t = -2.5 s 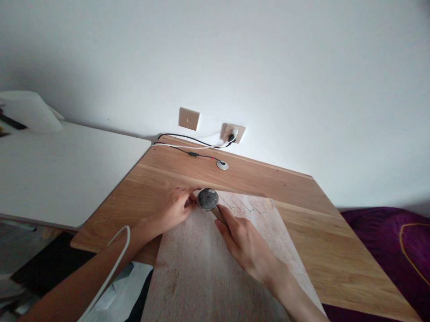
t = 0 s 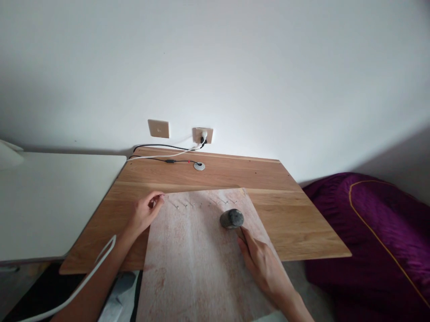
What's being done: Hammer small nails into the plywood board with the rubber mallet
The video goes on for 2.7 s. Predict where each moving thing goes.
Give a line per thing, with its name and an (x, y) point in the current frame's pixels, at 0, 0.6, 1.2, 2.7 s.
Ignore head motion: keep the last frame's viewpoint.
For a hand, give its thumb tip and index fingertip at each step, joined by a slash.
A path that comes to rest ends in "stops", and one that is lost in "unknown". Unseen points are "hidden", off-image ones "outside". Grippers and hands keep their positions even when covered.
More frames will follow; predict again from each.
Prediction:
rubber mallet with pale handle: (238, 230) (236, 229) (237, 231) (229, 246)
plywood board: (203, 252) (209, 259) (206, 257) (223, 252)
left hand: (162, 198)/(163, 198) (163, 197)/(164, 194) (165, 198)/(165, 196) (176, 253)/(178, 238)
right hand: (242, 240)/(235, 228) (241, 241)/(234, 230) (242, 242)/(240, 239) (267, 288)/(263, 266)

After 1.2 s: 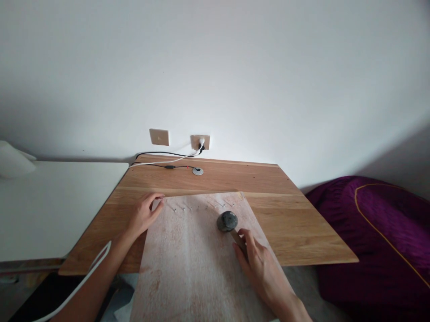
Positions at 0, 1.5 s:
rubber mallet with pale handle: (234, 233) (227, 249)
plywood board: (200, 256) (218, 253)
left hand: (163, 200)/(164, 199) (171, 254)/(174, 240)
right hand: (237, 244)/(236, 241) (266, 294)/(261, 269)

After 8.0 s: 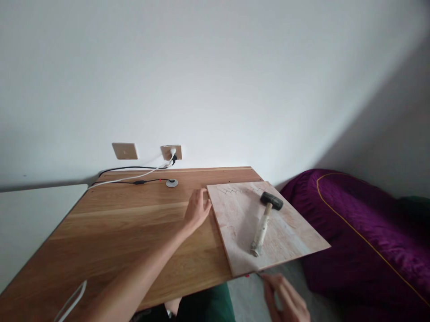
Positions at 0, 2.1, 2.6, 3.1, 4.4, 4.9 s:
rubber mallet with pale handle: (265, 217) (265, 217) (163, 252) (180, 254) (199, 257) (199, 257)
plywood board: (261, 220) (157, 247) stops
left hand: (208, 202)/(210, 194) (126, 194)/(125, 197) (133, 198)/(134, 202) (132, 199)/(134, 201) (140, 211)/(143, 213) (138, 212)/(145, 211)

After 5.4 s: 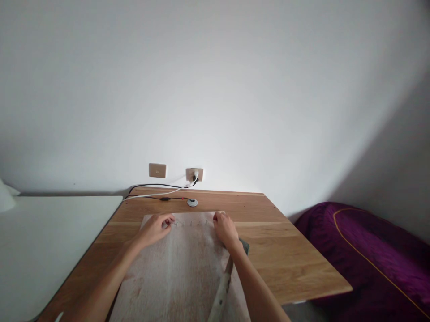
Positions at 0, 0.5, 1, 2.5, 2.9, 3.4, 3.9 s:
small nail: (171, 223) (171, 222) (171, 222) (175, 233) stops
left hand: (168, 226)/(174, 224) (171, 224)/(174, 224) (174, 224)/(174, 225) (164, 225)/(164, 229) (168, 223)/(163, 227) (176, 224)/(167, 230) (174, 224)/(178, 224)
right hand: (217, 220)/(213, 222) (218, 220)/(213, 222) (217, 221)/(212, 221) (209, 223)/(205, 220) stops

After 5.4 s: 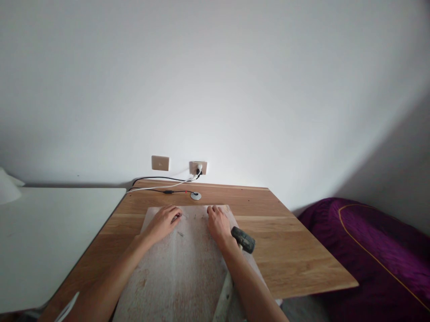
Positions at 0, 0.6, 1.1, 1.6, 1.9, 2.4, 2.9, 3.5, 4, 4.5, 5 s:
small nail: (179, 216) (180, 219) (184, 229) stops
small nail: (208, 214) (209, 213) (198, 216) (201, 227) stops
left hand: (180, 217)/(181, 219) (183, 219)/(182, 222) (181, 217)/(182, 219) (188, 216)/(189, 219) (187, 216)/(189, 218) (187, 215)/(188, 218) (187, 214)/(186, 217) (185, 216)/(189, 215) (188, 215)/(187, 218) (190, 219)/(188, 225) (189, 218)/(188, 224)
right hand: (213, 217)/(207, 214) (213, 217)/(206, 215) (201, 220)/(196, 218) (203, 215)/(203, 216) (203, 215)/(202, 217) (204, 216)/(199, 216) (195, 219)/(192, 216) (194, 220)/(192, 223) (196, 218)/(192, 217) stops

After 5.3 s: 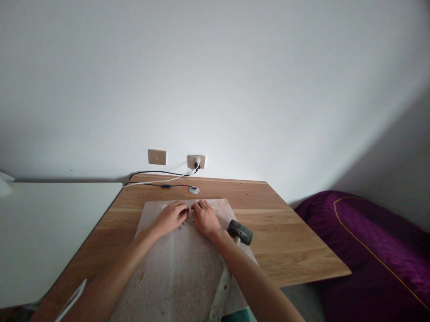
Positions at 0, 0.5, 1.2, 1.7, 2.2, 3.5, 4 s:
plywood board: (186, 253) (186, 253) (186, 253) (186, 253) (187, 254) (139, 248) (135, 249)
small nail: (192, 209) (192, 210) (193, 209) (199, 219) (199, 219) hidden hidden
left hand: (185, 212)/(187, 216) (186, 212)/(188, 215) (184, 211)/(188, 213) (181, 208)/(185, 207) (165, 321)/(180, 290) (55, 304)/(73, 285) outside/(73, 285)
right hand: (195, 211)/(190, 210) (195, 212)/(190, 212) (195, 209)/(191, 212) (207, 200)/(202, 202) (250, 294)/(247, 264) (183, 310)/(178, 279) (180, 310)/(177, 280)

